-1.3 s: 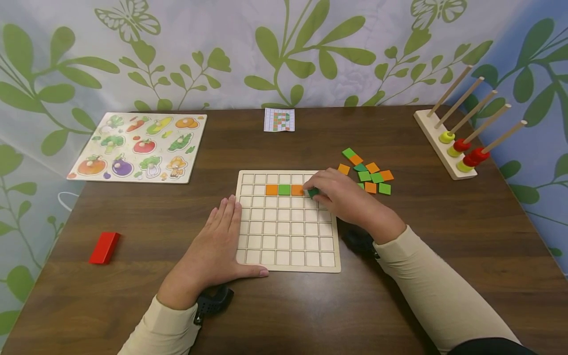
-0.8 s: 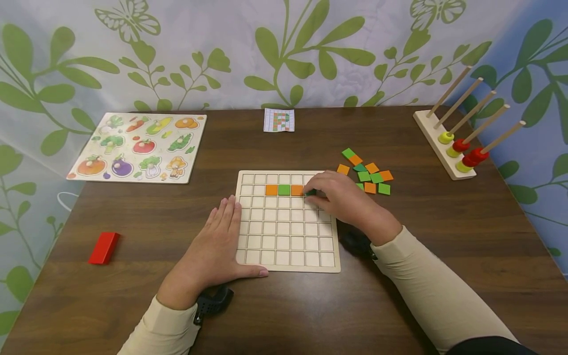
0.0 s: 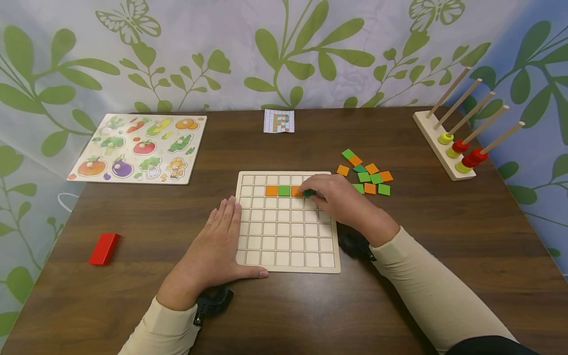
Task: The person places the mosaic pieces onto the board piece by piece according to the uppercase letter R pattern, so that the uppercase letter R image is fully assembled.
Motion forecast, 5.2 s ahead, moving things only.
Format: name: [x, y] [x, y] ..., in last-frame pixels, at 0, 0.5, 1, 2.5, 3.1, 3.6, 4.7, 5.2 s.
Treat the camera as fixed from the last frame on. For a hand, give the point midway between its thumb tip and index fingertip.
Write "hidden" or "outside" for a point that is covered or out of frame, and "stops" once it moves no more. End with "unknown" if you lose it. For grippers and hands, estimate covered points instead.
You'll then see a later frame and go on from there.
right hand: [308, 197] [311, 194] [312, 195] [320, 192] [333, 191] [352, 190] [383, 207] [382, 216]

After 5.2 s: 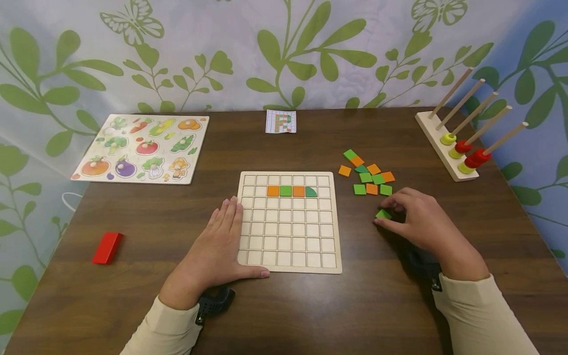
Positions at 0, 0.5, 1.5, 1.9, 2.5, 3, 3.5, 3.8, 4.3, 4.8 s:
green square mosaic tile: [382, 214] [382, 215] [383, 215] [378, 213] [352, 206] [321, 201] [312, 203] stops
right hand: [383, 216] [385, 220] [388, 219] [384, 215] [358, 209] [326, 205] [317, 207] [316, 208] [316, 208] [320, 202]

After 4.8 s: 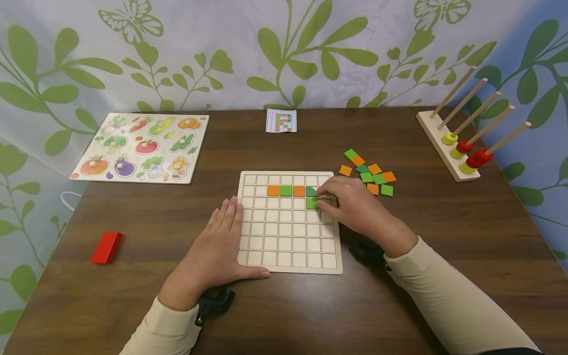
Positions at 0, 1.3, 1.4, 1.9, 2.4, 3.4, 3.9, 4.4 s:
right hand: [321, 203] [352, 177] [355, 176] [363, 172] stops

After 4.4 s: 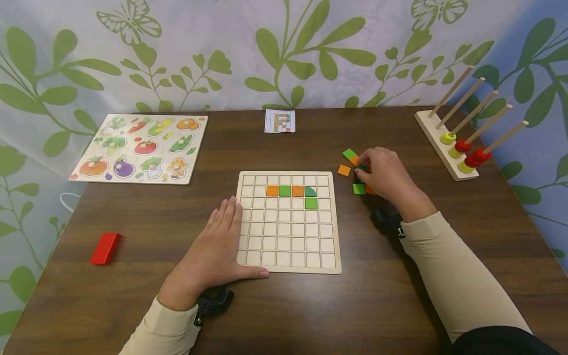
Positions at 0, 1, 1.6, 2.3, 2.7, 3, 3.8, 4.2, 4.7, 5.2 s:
teal quarter-circle mosaic tile: [362, 168] [342, 175] [327, 192] [314, 209] [313, 212] stops
right hand: [363, 168] [344, 178] [328, 196] [315, 216] [312, 220] [311, 221] [310, 222] [310, 222] [309, 221] [315, 213]

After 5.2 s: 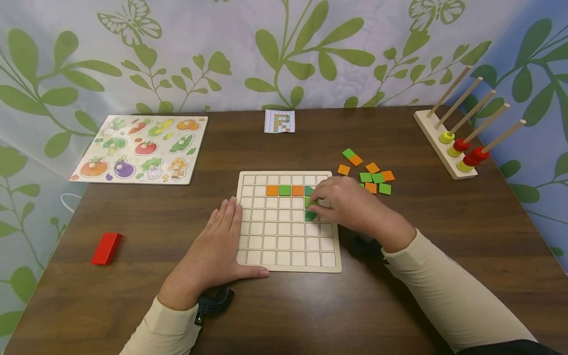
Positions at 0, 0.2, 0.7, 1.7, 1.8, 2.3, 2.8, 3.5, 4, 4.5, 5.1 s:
orange square mosaic tile: [343, 170] [343, 170] [343, 170] [343, 169] [342, 169] [342, 169] [342, 169] [342, 169] [342, 170] [336, 173] [328, 178]
right hand: [315, 212] [321, 203] [342, 187] [343, 173] [343, 173] [344, 173] [345, 173] [347, 172] [345, 174] [340, 176] [331, 181]

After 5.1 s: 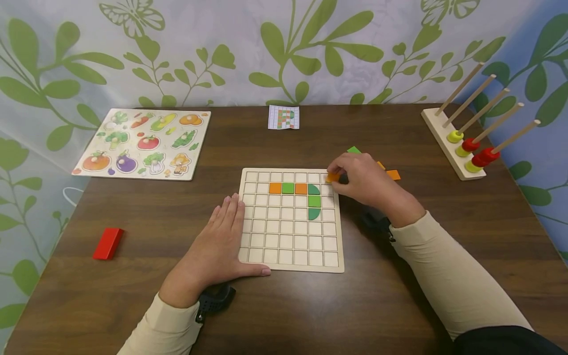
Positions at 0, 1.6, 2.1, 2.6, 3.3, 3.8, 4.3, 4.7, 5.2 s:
orange square mosaic tile: [333, 177] [304, 206] [301, 211] stops
right hand: [336, 180] [306, 213] [303, 217] [303, 219] [302, 219] [302, 220] [307, 211] [317, 201] [330, 187]

